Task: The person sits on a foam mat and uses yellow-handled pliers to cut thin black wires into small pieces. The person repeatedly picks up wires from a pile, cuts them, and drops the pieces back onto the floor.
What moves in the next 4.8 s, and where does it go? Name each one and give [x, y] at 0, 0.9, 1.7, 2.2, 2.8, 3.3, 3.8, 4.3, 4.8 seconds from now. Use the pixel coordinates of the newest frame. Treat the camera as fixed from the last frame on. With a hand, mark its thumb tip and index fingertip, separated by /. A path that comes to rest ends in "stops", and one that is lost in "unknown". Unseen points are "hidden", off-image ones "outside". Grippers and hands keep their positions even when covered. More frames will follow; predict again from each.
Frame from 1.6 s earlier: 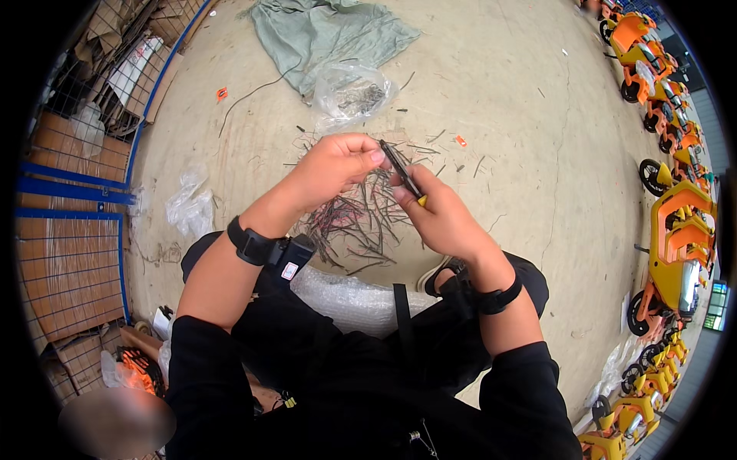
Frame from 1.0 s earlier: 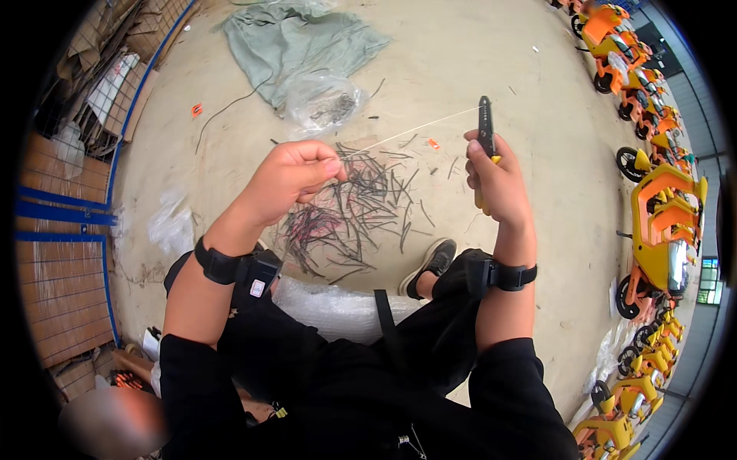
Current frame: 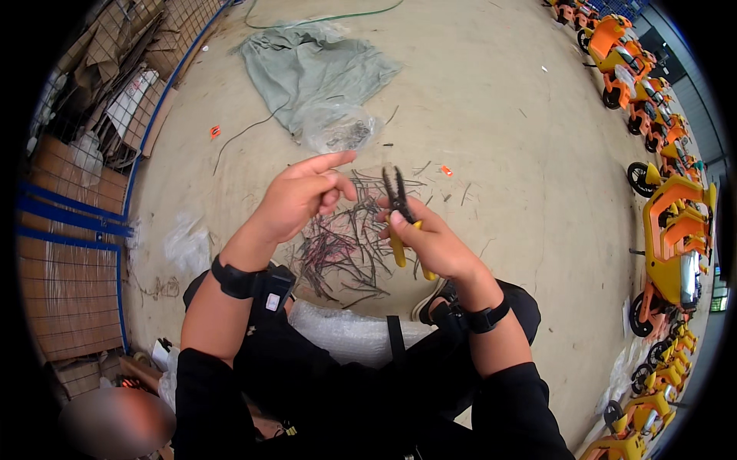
yellow-handled wire stripper pliers: [403, 219] [382, 221] [390, 214] [405, 205] [494, 172] [499, 173] [502, 178] [512, 190] [396, 229]
thin wire being stripped: [346, 182] [356, 197] [364, 191] [365, 190] [414, 167] [415, 161] [412, 164] [310, 180] [367, 198]
left hand: [332, 175]/[352, 156] [357, 204]/[370, 174] [360, 193]/[362, 190] [350, 208]/[351, 216] [341, 204]/[339, 213] [331, 192]/[329, 204] [319, 197]/[315, 206] [299, 168]/[318, 165] [362, 201]/[372, 172]
right hand: [392, 215]/[381, 208] [376, 239]/[375, 221] [386, 227]/[386, 212] [396, 221]/[390, 211] [482, 172]/[475, 166] [489, 174]/[483, 169] [491, 177]/[487, 174] [507, 176]/[497, 169] [383, 239]/[382, 226]

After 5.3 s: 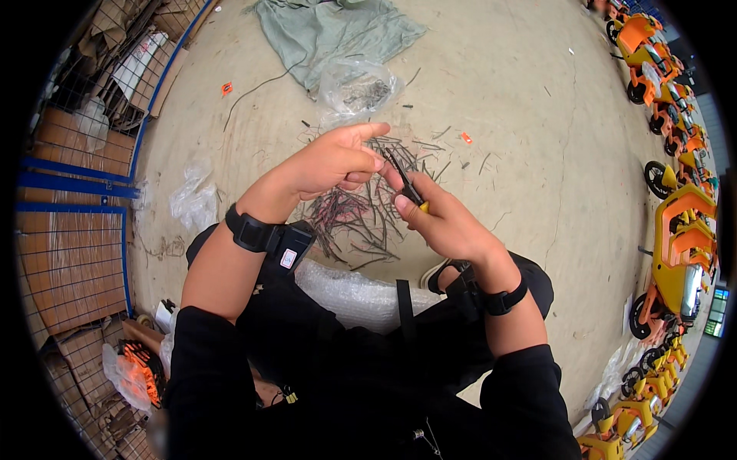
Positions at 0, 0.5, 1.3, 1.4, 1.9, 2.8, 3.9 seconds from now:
yellow-handled wire stripper pliers: [411, 190] [409, 189] [417, 177] [419, 173] [524, 137] [419, 191] [417, 174]
thin wire being stripped: [382, 159] [382, 156] [392, 146] [393, 144] [429, 118] [377, 135] [392, 139]
left hand: [380, 163]/[387, 129] [377, 162]/[387, 129] [391, 149]/[392, 160] [384, 144]/[387, 157] [338, 140]/[342, 148] [362, 131]/[380, 126] [389, 143]/[397, 111]
right hand: [398, 202]/[399, 190] [399, 200]/[402, 189] [408, 193]/[411, 178] [416, 183]/[417, 172] [511, 138]/[505, 132] [409, 181]/[395, 174] [407, 177]/[395, 169]

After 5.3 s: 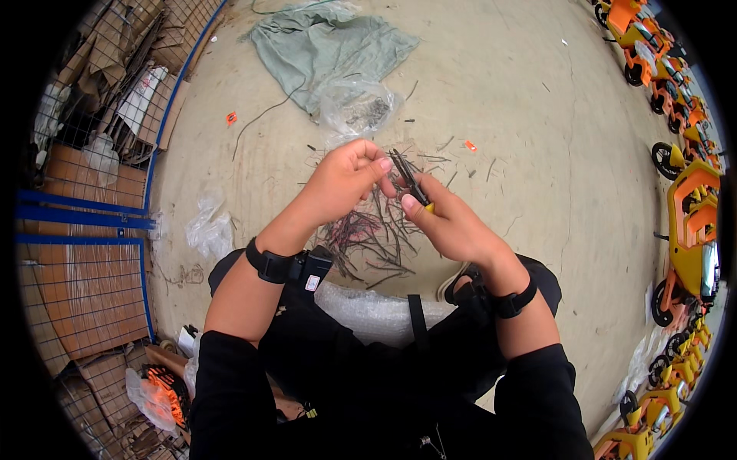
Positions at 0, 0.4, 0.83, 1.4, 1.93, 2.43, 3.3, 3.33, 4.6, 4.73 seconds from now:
yellow-handled wire stripper pliers: [416, 190] [414, 188] [432, 174] [514, 152] [572, 165] [419, 201] [407, 202] [407, 202] [485, 153] [509, 146]
thin wire being stripped: [390, 160] [389, 159] [396, 151] [428, 143] [255, 156] [360, 163] [377, 174] [377, 174] [411, 137] [420, 133]
left hand: [388, 160]/[387, 166] [388, 161]/[389, 166] [380, 159]/[389, 168] [343, 178]/[348, 185] [257, 163]/[266, 165] [347, 164]/[368, 147] [370, 179]/[385, 154] [371, 180]/[385, 154] [343, 167]/[345, 164] [330, 167]/[333, 167]
right hand: [404, 201]/[407, 188] [402, 202]/[405, 191] [428, 179]/[427, 174] [501, 148]/[496, 150] [565, 144]/[560, 148] [408, 204]/[399, 187] [392, 210]/[391, 197] [392, 211]/[391, 197] [470, 154]/[464, 151] [494, 144]/[487, 140]

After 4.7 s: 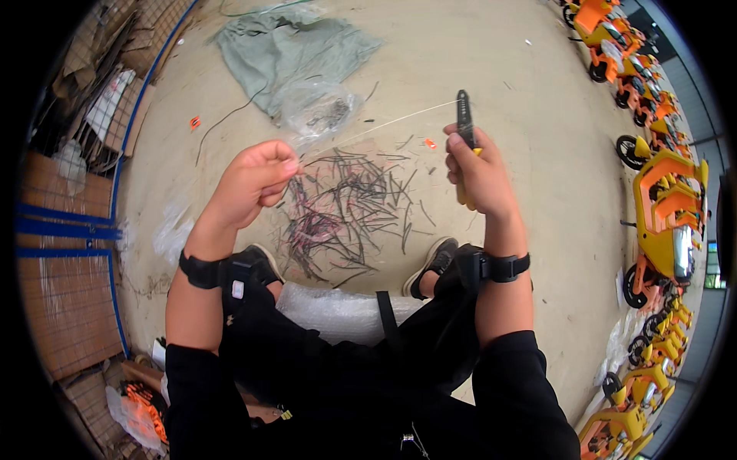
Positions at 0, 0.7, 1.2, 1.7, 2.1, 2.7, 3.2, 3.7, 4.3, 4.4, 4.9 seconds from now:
yellow-handled wire stripper pliers: [466, 138] [491, 144] [497, 158] [498, 176] [498, 181] [503, 183] [504, 184] [550, 183] [437, 192] [424, 191] [440, 161]
thin wire being stripped: [378, 128] [372, 117] [363, 134] [365, 152] [364, 157] [369, 161] [369, 163] [333, 155] [292, 148] [295, 150] [311, 157]
left hand: [291, 163]/[293, 163] [235, 150]/[234, 155] [215, 161]/[215, 167] [223, 168]/[222, 175] [219, 171]/[217, 175] [216, 175]/[214, 180] [218, 179]/[217, 181] [194, 173]/[193, 176] [274, 144]/[287, 145] [281, 140]/[298, 138] [302, 155]/[316, 149]
right hand: [451, 136]/[445, 134] [476, 148]/[470, 143] [484, 167]/[479, 159] [488, 190]/[481, 180] [489, 197]/[481, 186] [494, 198]/[488, 190] [497, 200]/[491, 190] [535, 184]/[529, 177] [450, 188]/[414, 182] [438, 185]/[406, 181] [438, 149]/[412, 148]

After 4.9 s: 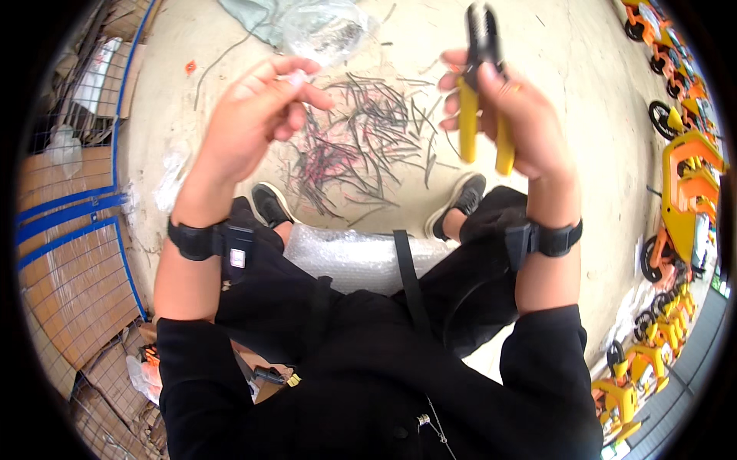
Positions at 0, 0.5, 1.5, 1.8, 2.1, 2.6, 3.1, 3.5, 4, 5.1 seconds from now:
yellow-handled wire stripper pliers: [485, 80] [379, 124] [375, 138] [373, 141] [371, 142] [370, 143] [375, 132] stops
thin wire being stripped: [309, 76] [333, 99] [340, 115] [340, 119] [339, 120] [347, 117] [353, 115] [356, 116] stops
left hand: [295, 74]/[316, 66] [326, 102]/[341, 69] [337, 118]/[346, 79] [339, 125]/[350, 85] [339, 126]/[350, 85] [336, 124]/[343, 87] [348, 116]/[350, 124] [348, 118]/[350, 131] stops
right hand: [484, 65]/[446, 62] [370, 141]/[370, 138] [365, 154]/[372, 146] [365, 157]/[370, 147] [364, 160]/[368, 151] [363, 162]/[365, 146] [373, 148]/[380, 128] [375, 150]/[383, 131] [376, 150]/[386, 130] [381, 151]/[388, 131]

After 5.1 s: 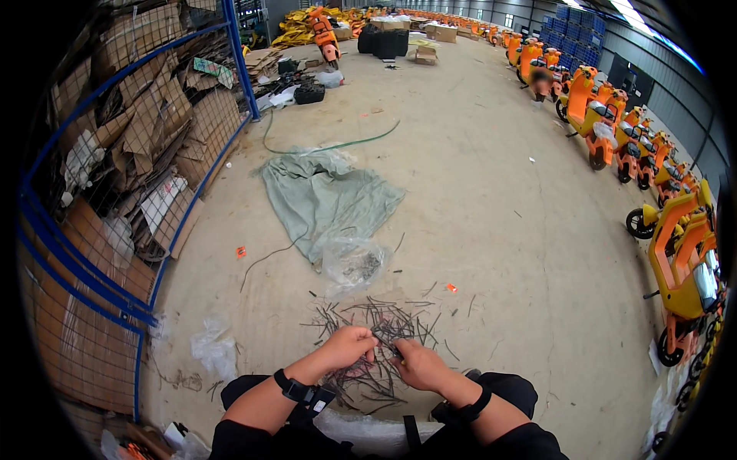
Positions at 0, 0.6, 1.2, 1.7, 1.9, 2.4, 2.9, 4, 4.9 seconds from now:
yellow-handled wire stripper pliers: [391, 350] [390, 349] [412, 342] [460, 304] [472, 298] [483, 295] [495, 299] [397, 351] [387, 355]
thin wire being stripped: [379, 340] [377, 339] [388, 321] [395, 294] [399, 282] [386, 284] [388, 287] [355, 316] [367, 334]
left hand: [375, 343]/[374, 350] [374, 339]/[373, 345] [375, 332]/[379, 339] [324, 316]/[329, 322] [301, 308]/[307, 314] [266, 300]/[271, 307] [260, 301]/[264, 309] [354, 325]/[366, 310] [367, 340]/[378, 327]
right hand: [393, 361]/[398, 349] [393, 364]/[396, 349] [405, 343]/[402, 342] [451, 301]/[447, 303] [460, 296]/[455, 298] [473, 295]/[469, 296] [487, 298]/[482, 300] [389, 355]/[382, 348] [379, 362]/[380, 357]

